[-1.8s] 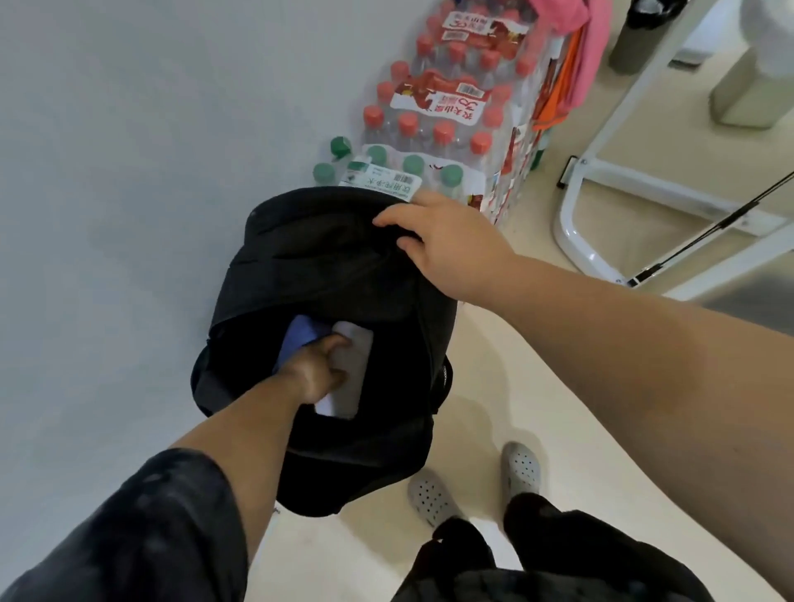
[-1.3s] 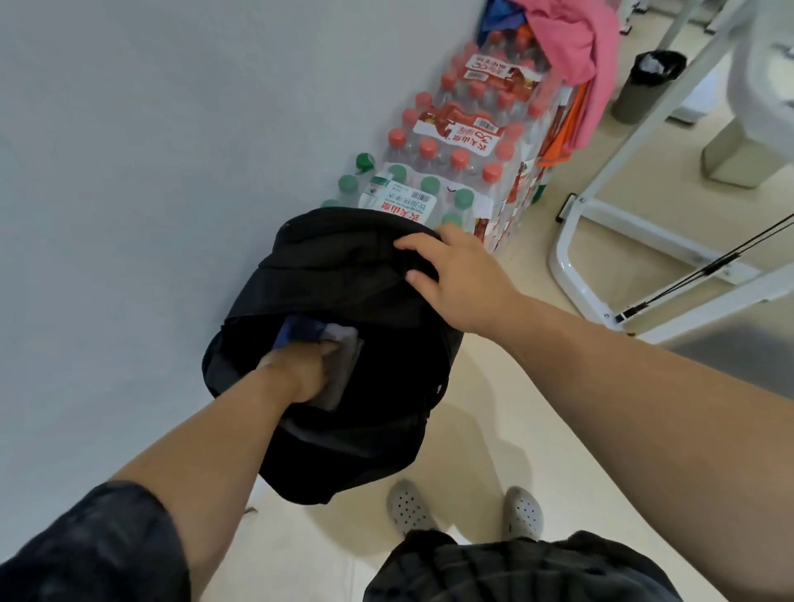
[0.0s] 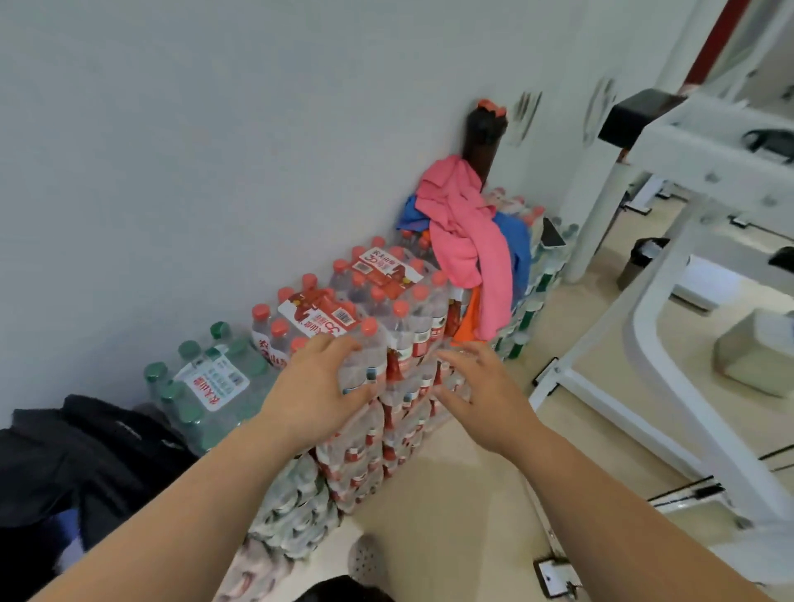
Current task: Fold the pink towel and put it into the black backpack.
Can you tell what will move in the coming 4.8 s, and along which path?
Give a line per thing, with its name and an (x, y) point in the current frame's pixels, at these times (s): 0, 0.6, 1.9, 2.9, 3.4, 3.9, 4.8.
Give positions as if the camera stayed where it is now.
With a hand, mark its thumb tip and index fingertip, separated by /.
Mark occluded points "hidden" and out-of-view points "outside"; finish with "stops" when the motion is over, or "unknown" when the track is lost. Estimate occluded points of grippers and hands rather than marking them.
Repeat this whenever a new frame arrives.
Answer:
pink towel: (452, 227) (452, 227) (433, 193) (356, 306) (346, 295) (361, 289) (383, 281)
pink towel: (491, 254) (491, 254) (491, 254) (461, 309) (451, 283) (472, 225) (456, 242)
left hand: (377, 383)/(364, 339) (443, 259)/(436, 247) (431, 158)/(438, 158) (312, 322)/(279, 311) (428, 262)/(403, 246) (406, 271)/(393, 266) (369, 269)/(368, 269)
right hand: (434, 386)/(437, 351) (488, 274)/(494, 255) (440, 174)/(419, 160) (420, 282)/(402, 245) (439, 233)/(423, 220) (472, 178)/(447, 160) (456, 230)/(447, 220)

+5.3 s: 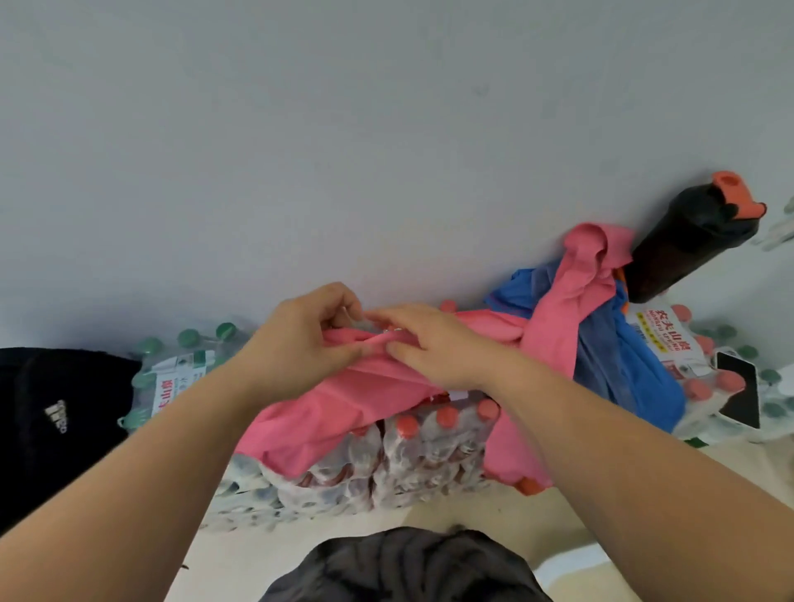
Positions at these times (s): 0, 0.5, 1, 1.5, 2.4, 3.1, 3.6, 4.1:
pink towel: (347, 391) (270, 425) (186, 464) (263, 482) (319, 426) (353, 378) stops
left hand: (364, 346)/(358, 324) (235, 378)/(239, 383) (152, 366)/(149, 376) (170, 417)/(161, 429) (261, 366)/(251, 373) (299, 337)/(296, 318) (351, 365)/(327, 328) (241, 404)/(217, 391)
right hand: (387, 348)/(366, 315) (310, 408)/(332, 394) (252, 389)/(254, 397) (410, 432)/(437, 441) (449, 356)/(443, 369) (387, 346)/(404, 310) (392, 364)/(404, 319) (327, 395)/(325, 346)

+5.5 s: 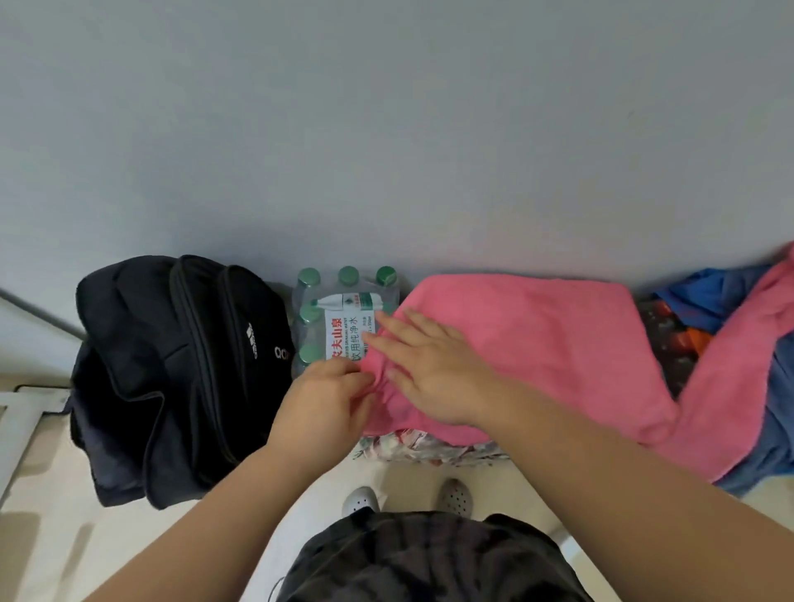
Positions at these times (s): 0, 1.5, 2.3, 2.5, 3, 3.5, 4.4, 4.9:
pink towel: (515, 354) (493, 354) (480, 368) (545, 362) (549, 354) (589, 337) (565, 351) (544, 344)
left hand: (372, 397)/(373, 392) (349, 378)/(337, 385) (363, 377)/(369, 371) (482, 377)/(486, 362) (572, 421)/(583, 393) (659, 407)/(666, 382) (489, 412)/(472, 425) (472, 450)/(465, 416)
right hand: (386, 365)/(366, 327) (383, 283)/(367, 271) (367, 258)/(369, 248) (444, 255)/(440, 243) (567, 295)/(571, 282) (608, 286)/(597, 254) (463, 330)/(447, 303) (435, 321)/(442, 269)

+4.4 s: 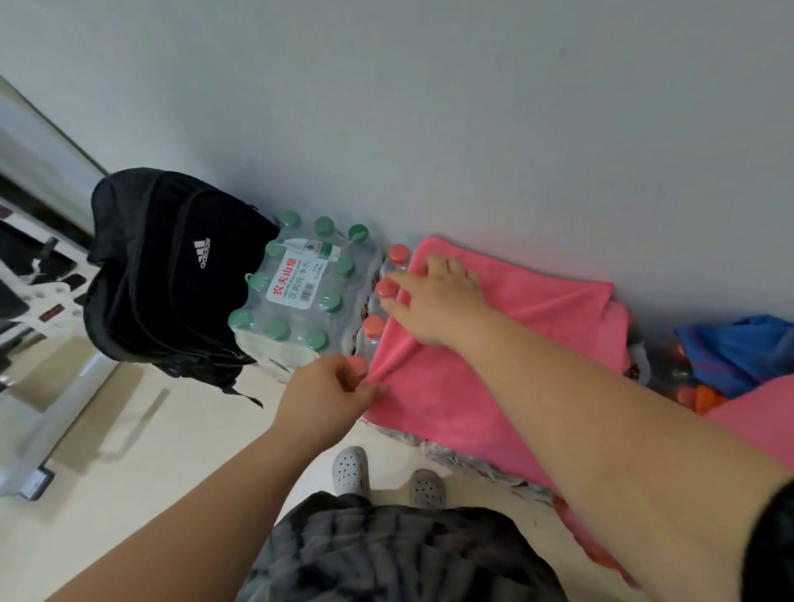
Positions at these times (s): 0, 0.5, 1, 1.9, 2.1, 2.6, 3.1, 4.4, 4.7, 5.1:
pink towel: (496, 354) (464, 335) (339, 308) (336, 306) (337, 306) (341, 312) (342, 308) (356, 317) (335, 329) (343, 341)
left hand: (381, 383)/(356, 388) (336, 406)/(346, 374) (216, 357)/(204, 340) (404, 401)/(357, 392) (400, 394)/(367, 384) (368, 393)/(354, 395) (350, 391)/(347, 391) (310, 335)/(301, 280) (288, 350)/(283, 329) (284, 287)/(298, 263)
right hand: (386, 296)/(392, 270) (356, 278)/(391, 233) (245, 256)/(281, 214) (414, 306)/(423, 281) (410, 309)/(414, 278) (414, 303)/(425, 267) (425, 280)/(423, 274) (372, 349)/(399, 298) (357, 360)/(391, 326) (430, 326)/(451, 310)

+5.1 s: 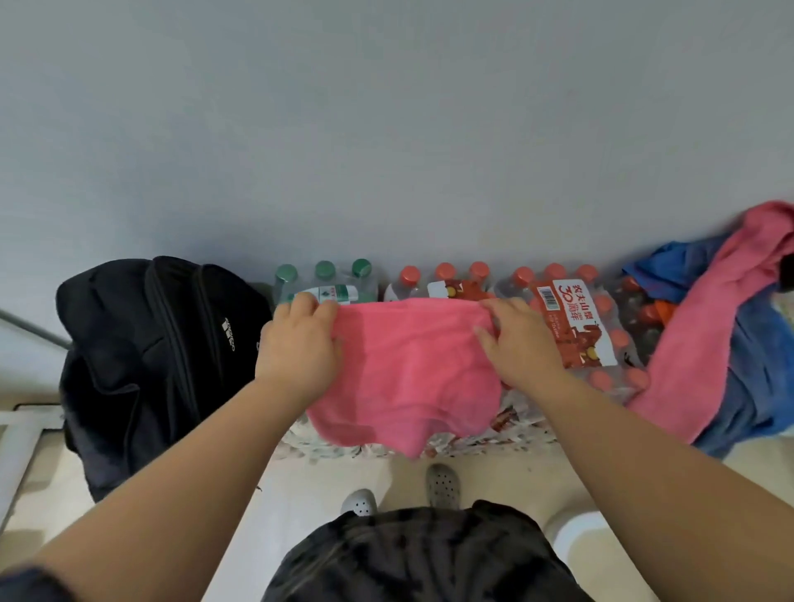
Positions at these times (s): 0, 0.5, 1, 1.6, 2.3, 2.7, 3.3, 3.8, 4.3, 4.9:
pink towel: (404, 369) (404, 367) (423, 402) (489, 488) (546, 518) (509, 509) (418, 366) (403, 327) (400, 307) (401, 318)
left hand: (329, 340)/(327, 312) (329, 327)/(320, 336) (335, 373)/(330, 375) (390, 461)/(388, 453) (407, 504)/(411, 474) (369, 453)/(369, 461) (322, 307)/(326, 307) (309, 247)/(311, 243) (309, 275)/(311, 275) (302, 360)/(296, 367)
right hand: (477, 326)/(483, 307) (475, 313)/(477, 310) (528, 380)/(535, 365) (613, 447)/(615, 435) (688, 482)/(666, 439) (617, 439)/(620, 437) (514, 305)/(507, 308) (480, 244)/(484, 243) (496, 272)/(500, 272) (504, 346)/(506, 340)

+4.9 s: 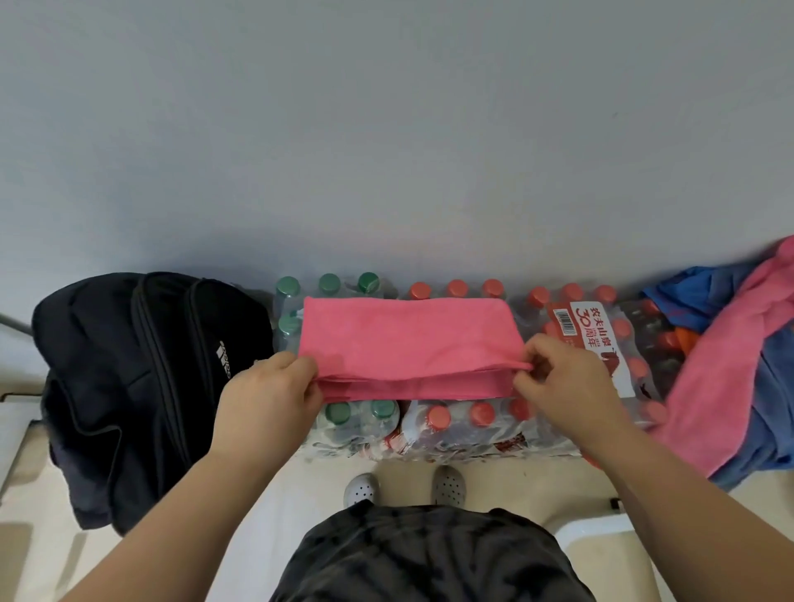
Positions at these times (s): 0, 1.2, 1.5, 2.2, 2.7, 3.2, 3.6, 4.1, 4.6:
pink towel: (412, 345) (398, 348) (404, 349) (409, 349) (480, 344) (482, 345) (483, 349) (484, 349) (470, 355)
left hand: (305, 390)/(298, 397) (370, 351)/(341, 304) (342, 363)/(341, 327) (340, 345)/(346, 294) (496, 345)/(506, 296) (476, 352)/(479, 326) (528, 356)/(501, 302) (514, 354)/(475, 310) (457, 374)/(407, 333)
right hand: (520, 377)/(523, 373) (433, 336)/(452, 291) (397, 358)/(413, 306) (398, 355)/(411, 307) (529, 337)/(509, 315) (507, 360)/(487, 337) (529, 357)/(509, 332) (520, 337)/(497, 305) (496, 369)/(471, 323)

